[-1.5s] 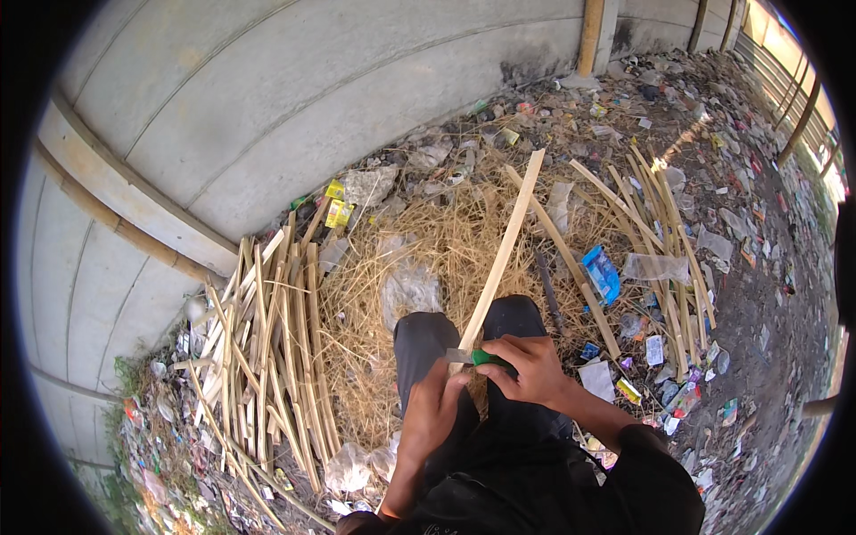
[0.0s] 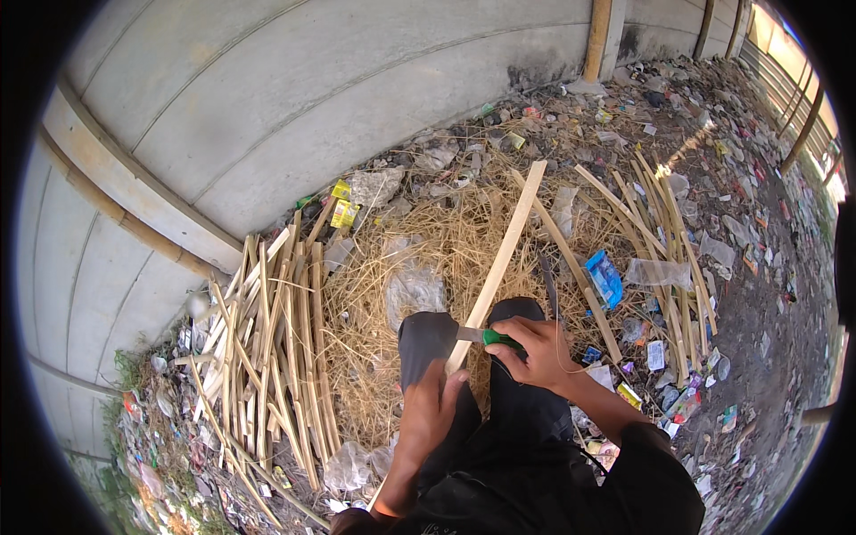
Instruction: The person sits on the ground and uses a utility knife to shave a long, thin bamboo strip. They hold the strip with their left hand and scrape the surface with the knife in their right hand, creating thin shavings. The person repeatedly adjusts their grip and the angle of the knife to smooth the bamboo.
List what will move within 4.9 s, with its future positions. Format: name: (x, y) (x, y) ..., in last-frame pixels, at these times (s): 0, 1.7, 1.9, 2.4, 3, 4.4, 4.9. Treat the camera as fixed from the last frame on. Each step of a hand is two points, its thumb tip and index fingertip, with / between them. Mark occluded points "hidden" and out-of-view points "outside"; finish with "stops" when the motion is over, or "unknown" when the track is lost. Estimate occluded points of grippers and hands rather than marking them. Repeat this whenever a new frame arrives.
long pale bamboo strip: (483, 308) (456, 307) (455, 319) (473, 318) (482, 313) stops
green utility knife: (495, 338) (598, 246) (602, 234) (518, 336) (488, 360) stops
left hand: (463, 372)/(450, 368) (443, 364)/(436, 369) (446, 367)/(437, 372) (468, 367)/(449, 362) (486, 368)/(462, 345) (477, 373)/(450, 349) (484, 371)/(457, 344)
right hand: (488, 349)/(494, 331) (591, 251)/(602, 231) (591, 233)/(602, 224) (505, 346)/(511, 324) (481, 372)/(486, 348) stops

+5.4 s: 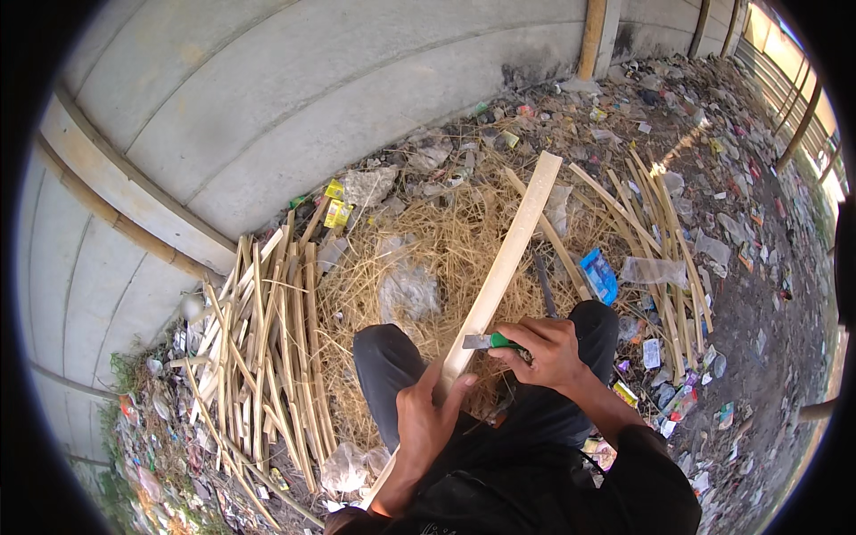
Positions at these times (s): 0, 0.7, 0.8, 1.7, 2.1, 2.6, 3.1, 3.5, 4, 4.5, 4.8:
long pale bamboo strip: (477, 321) (471, 318) (470, 323) (482, 348) (487, 354) (487, 356) (468, 314) (486, 307) (481, 311) (476, 320) (482, 315)
green utility knife: (500, 341) (501, 327) (508, 317) (564, 257) (559, 273) (567, 273) (552, 293) (487, 353) (494, 338) (506, 325) (485, 354)
left hand: (473, 376)/(452, 357) (460, 376)/(442, 357) (459, 378)/(440, 360) (447, 388)/(469, 413) (447, 384)/(464, 412) (455, 392)/(464, 408) (451, 375)/(459, 369) (467, 370)/(465, 364) (459, 371)/(454, 379) (455, 375)/(456, 387) (472, 372)/(457, 365)
right hand: (490, 353)/(500, 331) (492, 333)/(500, 316) (501, 320)/(509, 303) (549, 247)/(533, 240) (558, 255)/(522, 247) (549, 273)/(530, 252) (553, 303)/(539, 282) (479, 368)/(487, 343) (491, 343)/(500, 321) (498, 335)/(506, 315) (479, 368)/(485, 344)

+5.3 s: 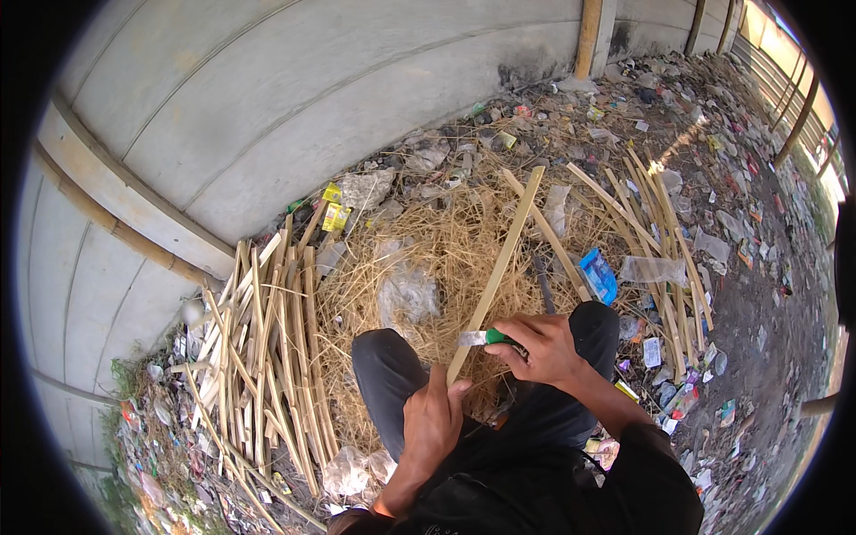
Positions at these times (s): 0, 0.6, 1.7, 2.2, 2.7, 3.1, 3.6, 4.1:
long pale bamboo strip: (475, 324) (476, 325) (462, 366) (479, 341) (491, 332) (498, 304) (494, 301) (486, 319)
green utility knife: (496, 337) (491, 347) (595, 219) (537, 282) (553, 273) (502, 365) (491, 363) (541, 313)
left hand: (467, 381)/(448, 383) (457, 378)/(457, 388) (440, 409)/(444, 426) (448, 374)/(468, 403) (454, 394)/(464, 411) (456, 381)/(464, 403) (477, 389)/(464, 373) (474, 393)/(458, 382)
right hand: (496, 334)/(504, 316) (482, 358)/(490, 337) (586, 210)/(588, 211) (510, 280)/(493, 280) (537, 273)/(518, 275) (489, 380)/(497, 352) (484, 378)/(492, 352) (523, 329)/(537, 309)

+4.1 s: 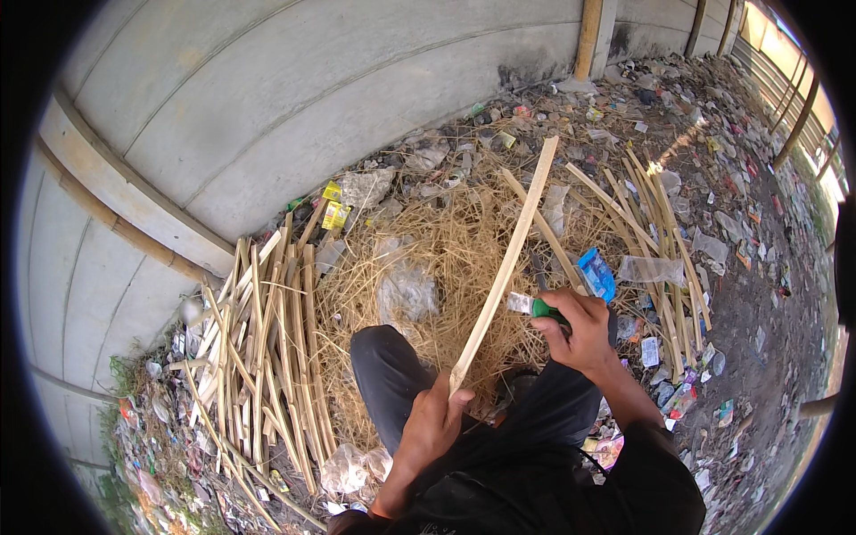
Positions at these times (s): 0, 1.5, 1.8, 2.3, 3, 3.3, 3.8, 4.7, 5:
long pale bamboo strip: (487, 314) (466, 346) (475, 313) (478, 312) (440, 343) (436, 308) (424, 304) (430, 304) (461, 299)
green utility knife: (542, 309) (582, 249) (492, 349) (495, 335) (584, 242) (556, 275) (525, 297) (531, 285) (508, 339)
left hand: (474, 388)/(459, 377) (455, 415)/(444, 415) (462, 387)/(447, 389) (467, 387)/(448, 391) (434, 396)/(423, 405) (436, 372)/(427, 375) (431, 369)/(425, 373) (435, 375)/(426, 382) (462, 383)/(435, 373)
right hand: (524, 324)/(537, 304) (577, 241)/(584, 230) (485, 361)/(493, 340) (489, 346)/(498, 328) (578, 238)/(582, 229) (552, 265)/(539, 256) (533, 318)/(527, 268) (534, 313)/(531, 261) (497, 353)/(498, 326)

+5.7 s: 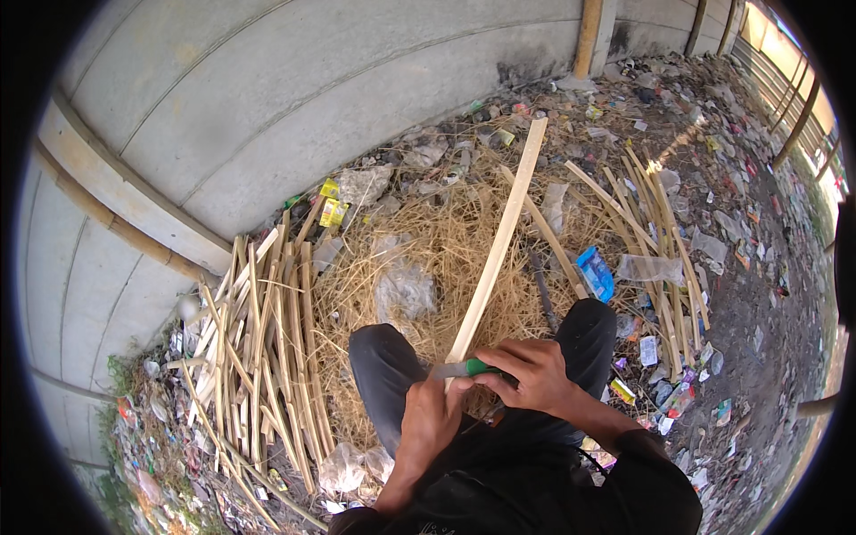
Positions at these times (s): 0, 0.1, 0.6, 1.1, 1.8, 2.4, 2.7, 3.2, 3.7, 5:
long pale bamboo strip: (481, 294) (485, 299) (481, 331) (479, 368) (486, 298) (485, 309) (490, 347) (481, 309) stops
green utility knife: (475, 368) (487, 353) (551, 260) (624, 201) (478, 362) (510, 316) (586, 225) (495, 342) (488, 346) (483, 358)
left hand: (472, 377)/(455, 371) (471, 379)/(457, 375) (463, 398)/(447, 402) (455, 418)/(439, 418) (481, 374)/(458, 368) (478, 381)/(451, 381) (472, 410)/(447, 408) (478, 375)/(445, 374) (486, 372)/(448, 360) (484, 371)/(451, 364)
right hand: (476, 377)/(478, 354) (487, 359)/(492, 338) (542, 269)/(549, 252) (611, 199)/(613, 196) (478, 371)/(482, 350) (509, 321)/(517, 302) (577, 228)/(580, 220) (492, 351)/(498, 335) (484, 359)/(490, 338) (479, 367)/(484, 347)

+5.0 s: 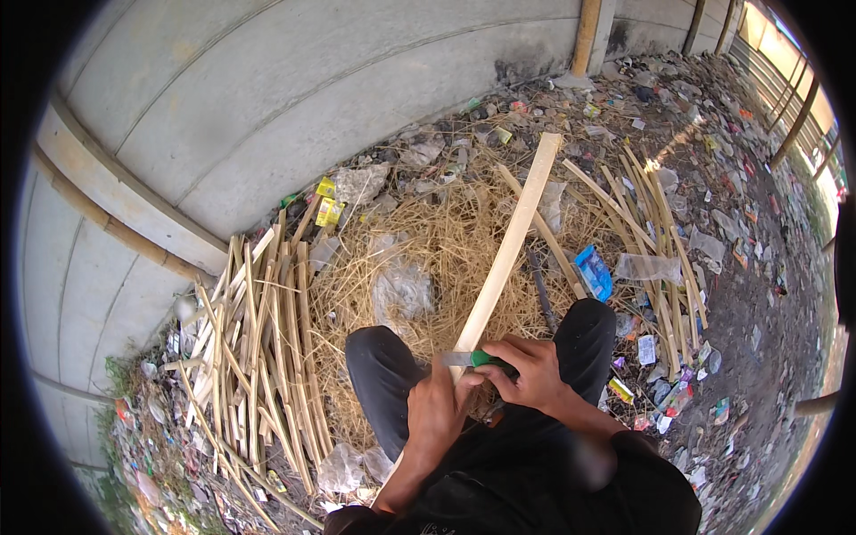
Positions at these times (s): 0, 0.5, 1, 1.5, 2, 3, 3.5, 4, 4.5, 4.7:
long pale bamboo strip: (484, 306) (485, 343) (439, 351) (467, 317) (495, 294) (489, 306) (489, 345) (495, 306) (493, 330) (494, 339)
green utility knife: (483, 360) (558, 261) (588, 239) (525, 312) (485, 364) (513, 319) (592, 237) (488, 361) (551, 286) (571, 258)
left hand: (484, 374)/(450, 366) (469, 401)/(445, 407) (432, 396)/(418, 401) (459, 382)/(449, 377) (479, 381)/(472, 371) (476, 387)/(465, 390) (467, 408)/(454, 412) (480, 370)/(463, 383) (475, 389)/(462, 401) (472, 404)/(462, 406)
right hand: (479, 369)/(484, 349) (548, 267)/(553, 254) (581, 236)/(587, 230) (514, 321)/(521, 304) (478, 377)/(484, 355) (508, 330)/(517, 312) (572, 243)/(578, 235) (484, 369)/(491, 350) (531, 302)/(540, 287) (562, 262)/(570, 250)

